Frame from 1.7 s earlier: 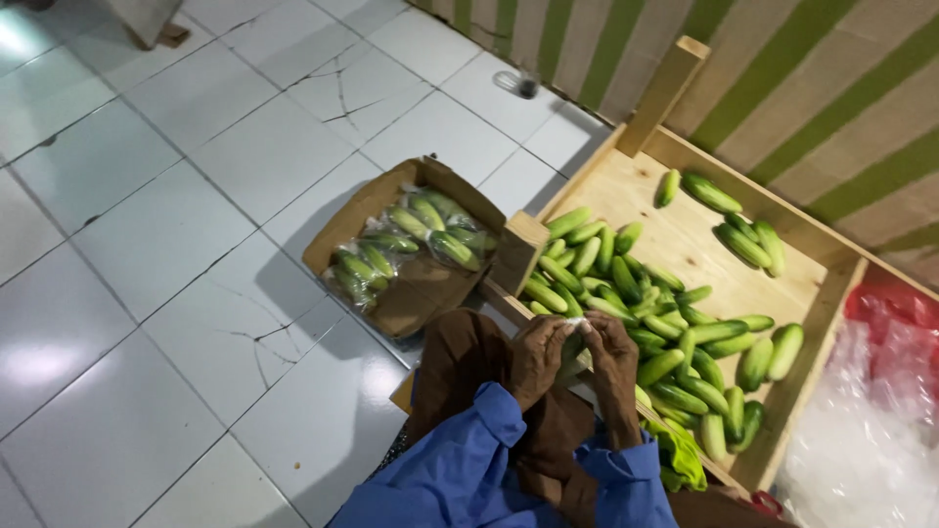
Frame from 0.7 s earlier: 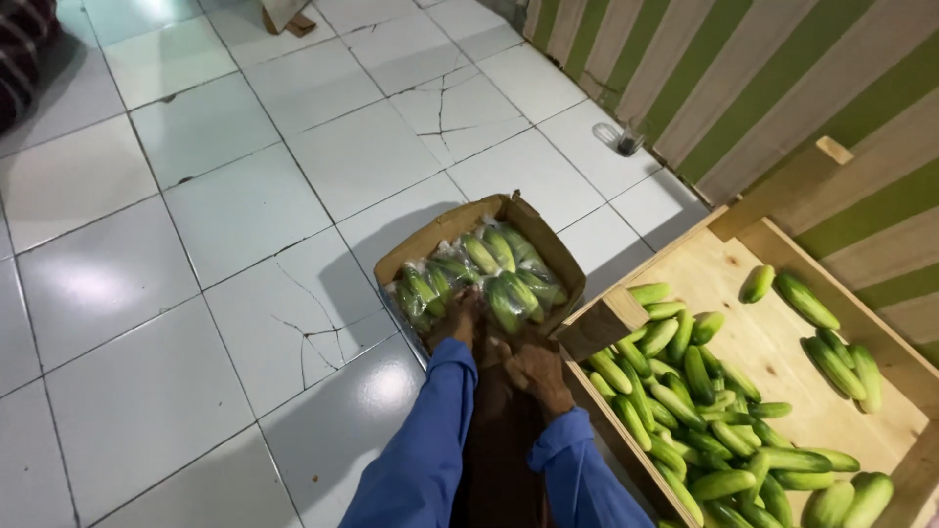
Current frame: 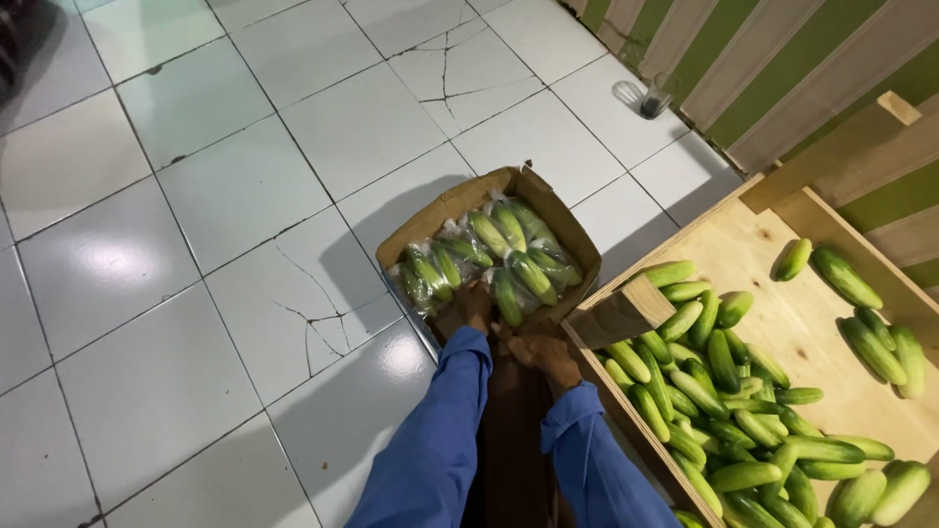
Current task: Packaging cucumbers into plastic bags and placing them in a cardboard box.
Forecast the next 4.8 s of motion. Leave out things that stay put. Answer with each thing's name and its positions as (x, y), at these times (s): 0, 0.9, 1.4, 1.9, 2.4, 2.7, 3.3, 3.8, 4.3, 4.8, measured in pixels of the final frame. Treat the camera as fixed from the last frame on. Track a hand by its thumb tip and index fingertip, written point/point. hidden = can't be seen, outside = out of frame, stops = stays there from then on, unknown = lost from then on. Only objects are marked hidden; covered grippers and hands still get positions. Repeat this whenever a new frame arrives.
left hand: (485, 275)/(486, 279) (476, 278)/(478, 281) (471, 285)/(474, 281) (471, 281)/(473, 276) (584, 340)/(588, 340) (662, 415)/(670, 412) (766, 506)/(773, 499) (752, 495)/(761, 482) (757, 499)/(767, 492) (756, 497)/(763, 491)
right hand: (496, 338)/(514, 332) (491, 336)/(507, 311) (507, 352)/(510, 333) (526, 338)/(531, 340) (564, 378)/(574, 368) (608, 452)/(628, 421) (777, 508)/(804, 498) (810, 503)/(841, 503) (821, 502)/(825, 501) (795, 506)/(816, 502)

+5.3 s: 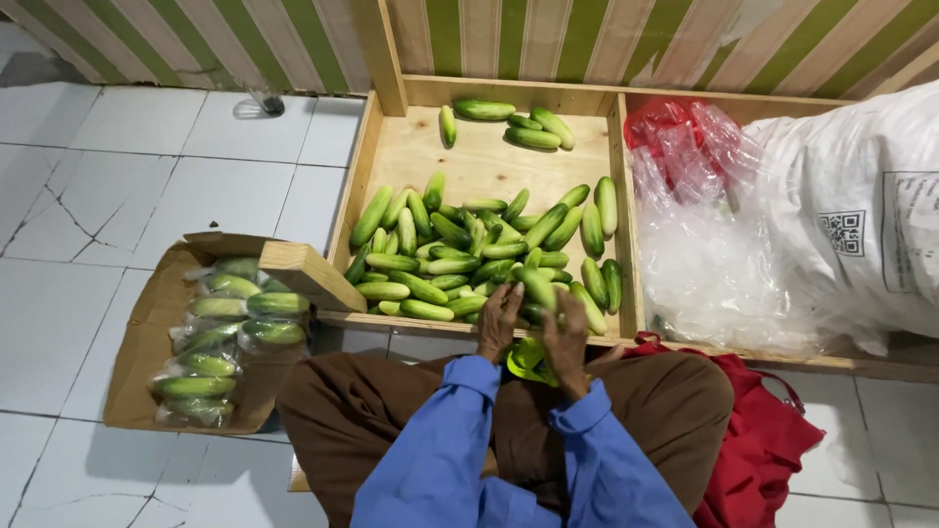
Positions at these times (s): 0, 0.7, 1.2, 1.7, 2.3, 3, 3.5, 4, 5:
green cucumber: (538, 289) (471, 313) (457, 317) (488, 337) (489, 342) (481, 319) (499, 334) (483, 310) (655, 275)
neon yellow-green cloth: (530, 361) (544, 377) (502, 364) (506, 318) (510, 321) (490, 359) (517, 367) (511, 375) hidden
left hand: (521, 288)/(520, 295) (454, 298)/(477, 298) (439, 299)/(463, 297) (476, 311)/(485, 296) (479, 317)/(482, 306) (469, 322)/(475, 311) (466, 329)/(491, 304) (463, 300)/(506, 306) (656, 261)/(655, 271)
right hand: (541, 310)/(558, 286) (533, 378)/(534, 384) (513, 382)/(520, 351) (523, 324)/(513, 294) (531, 314)/(528, 301) (492, 376)/(492, 359) (526, 313)/(504, 321) (507, 346)/(508, 358) (724, 278)/(752, 262)

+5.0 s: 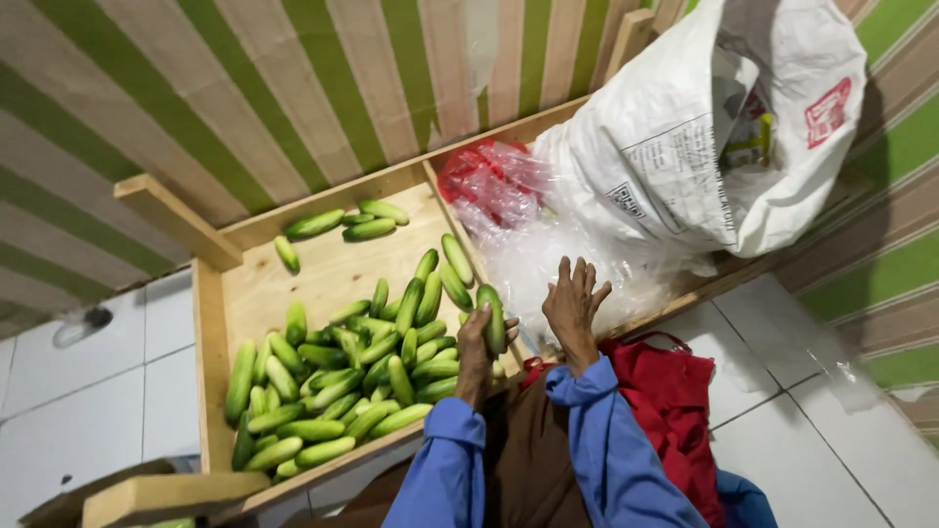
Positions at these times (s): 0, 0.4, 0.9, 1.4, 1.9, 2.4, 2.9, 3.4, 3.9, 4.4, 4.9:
green cucumber: (491, 318) (534, 296) (523, 295) (470, 338) (351, 403) (337, 429) (387, 390) (386, 390) (381, 391) (384, 415) (387, 409)
small clear plastic bag: hidden (577, 279) (573, 288) (483, 308) (376, 377) (305, 402) (314, 401) (336, 415) (327, 416) (347, 403) (301, 454)
left hand: (486, 305)/(495, 311) (534, 280)/(538, 291) (519, 281)/(534, 289) (453, 330)/(475, 320) (333, 402)/(350, 380) (321, 432)/(337, 412) (321, 441)/(328, 416) (343, 440)/(347, 436) (331, 453)/(335, 443) (365, 445)/(369, 436) (332, 450)/(327, 446)
right hand: (551, 289)/(564, 265) (563, 306)/(569, 286) (588, 281)/(585, 274) (546, 340)/(540, 333) (461, 376)/(455, 364) (345, 465)/(343, 421) (381, 393)/(377, 383) (368, 392)/(376, 391) (351, 412)/(371, 397) (385, 445)/(388, 418) (381, 407)/(386, 406)

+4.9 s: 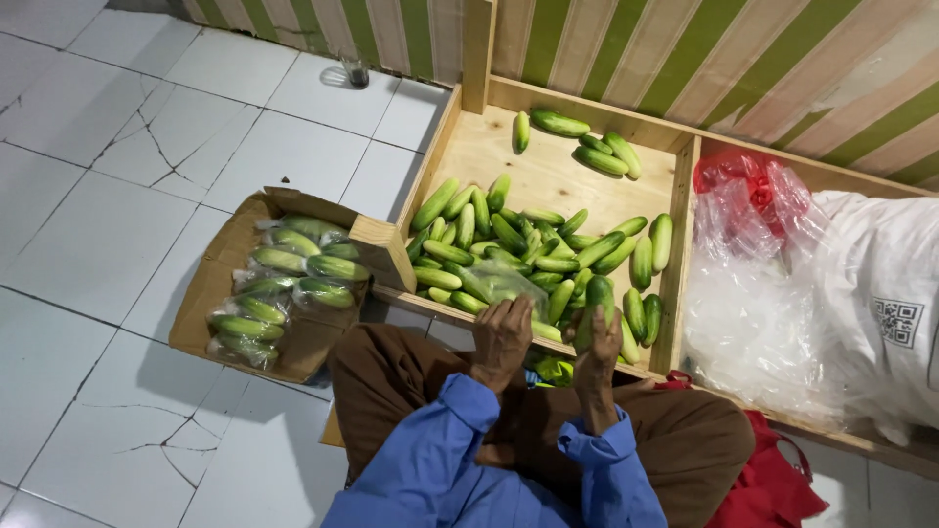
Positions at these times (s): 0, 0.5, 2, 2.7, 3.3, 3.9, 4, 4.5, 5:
green cucumber: (596, 308) (587, 301) (541, 296) (560, 313) (561, 316) (562, 315) (556, 313) (553, 315) (548, 313)
small clear plastic bag: (506, 287) (517, 282) (540, 294) (561, 310) (562, 315) (560, 313) (556, 311) stops
left hand: (531, 303)/(528, 297) (544, 289)/(544, 286) (548, 306)/(540, 260) (543, 304)/(550, 299) (551, 302)/(559, 299) (542, 290)/(553, 291) (538, 291)/(549, 293) (546, 297)/(546, 294) (549, 296)/(548, 294)
right hand: (595, 303)/(593, 305) (573, 317)/(597, 290) (566, 310)/(570, 310) (588, 318)/(584, 316) (577, 328)/(574, 316) (566, 347)/(603, 276) (567, 332)/(588, 287) (576, 303)/(581, 296) (579, 302)/(584, 297)

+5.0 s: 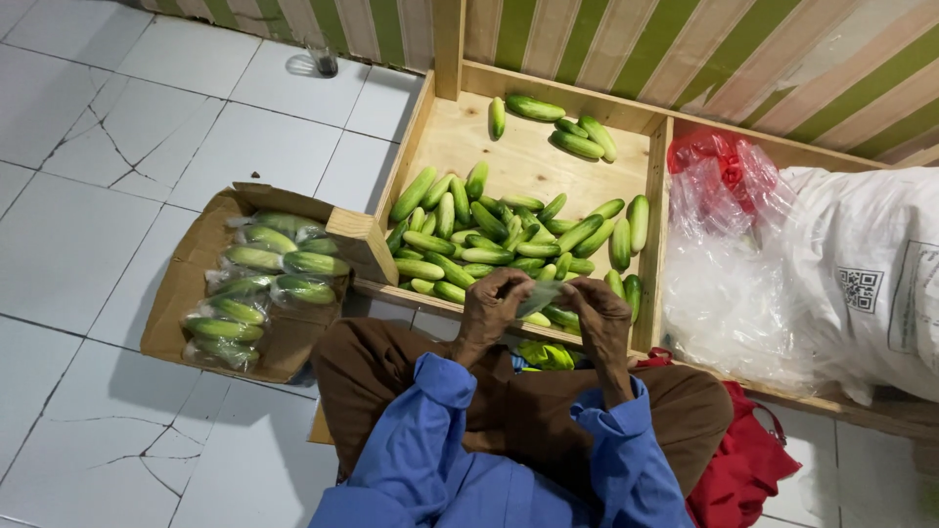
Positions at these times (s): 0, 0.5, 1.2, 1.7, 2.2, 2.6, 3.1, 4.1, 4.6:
green cucumber: (534, 301) (531, 306) (524, 332) (532, 318) (529, 318) (519, 329) (508, 348) (518, 335) (514, 326)
small clear plastic bag: (537, 298) (534, 303) (527, 328) (536, 312) (532, 314) (522, 326) (512, 344) (522, 329) (521, 318)
left hand: (535, 283)/(533, 282) (539, 282)/(534, 281) (540, 296)/(533, 286) (552, 297)/(551, 292) (548, 299)/(554, 287) (551, 302)/(553, 273) (552, 324)/(558, 286) (539, 299)/(536, 306) (551, 294)/(553, 294)
right hand: (565, 288)/(569, 283) (558, 304)/(560, 290) (550, 316)/(553, 305) (556, 297)/(560, 290) (551, 297)/(560, 289) (550, 321)/(558, 305) (542, 329)/(545, 313) (566, 306)/(564, 285) (547, 299)/(555, 289)

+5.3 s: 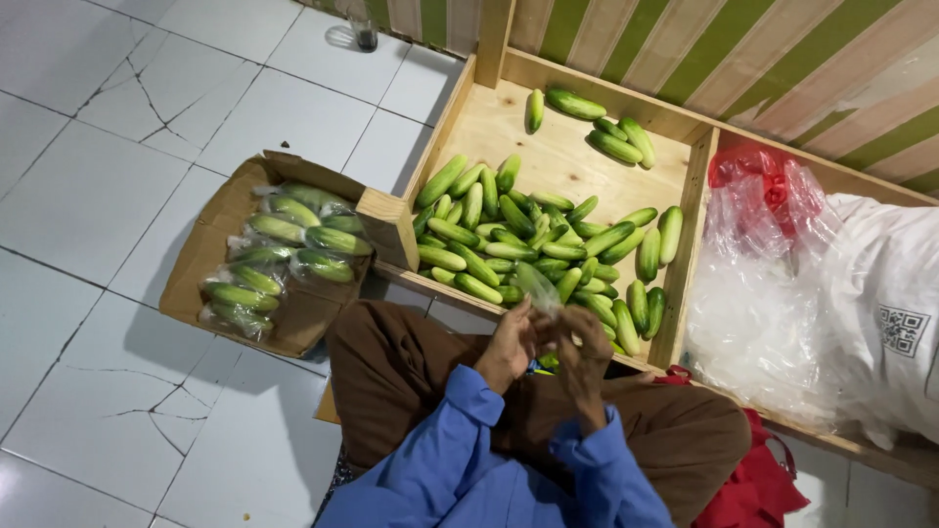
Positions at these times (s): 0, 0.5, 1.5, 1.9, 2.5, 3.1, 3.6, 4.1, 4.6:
green cucumber: (536, 286) (543, 293) (544, 285) (534, 287) (540, 298) (535, 303) (534, 303) (535, 302) (517, 300)
small clear plastic bag: (538, 290) (538, 304) (545, 287) (534, 290) (541, 294) (535, 299) (536, 297) (535, 294) (515, 296)
left hand: (531, 293)/(555, 306) (531, 324)/(540, 330) (548, 297)/(548, 282) (528, 290)/(535, 281) (540, 287)/(548, 283) (533, 289)/(535, 277) (536, 291)/(543, 276) (536, 293)/(537, 283) (513, 288)/(510, 289)
right hand: (556, 317)/(557, 317) (537, 373)/(535, 360) (545, 328)/(546, 323) (539, 321)/(540, 315) (552, 288)/(556, 281) (543, 288)/(545, 282) (542, 291)/(543, 282) (535, 292)/(533, 289) (522, 291)/(521, 282)

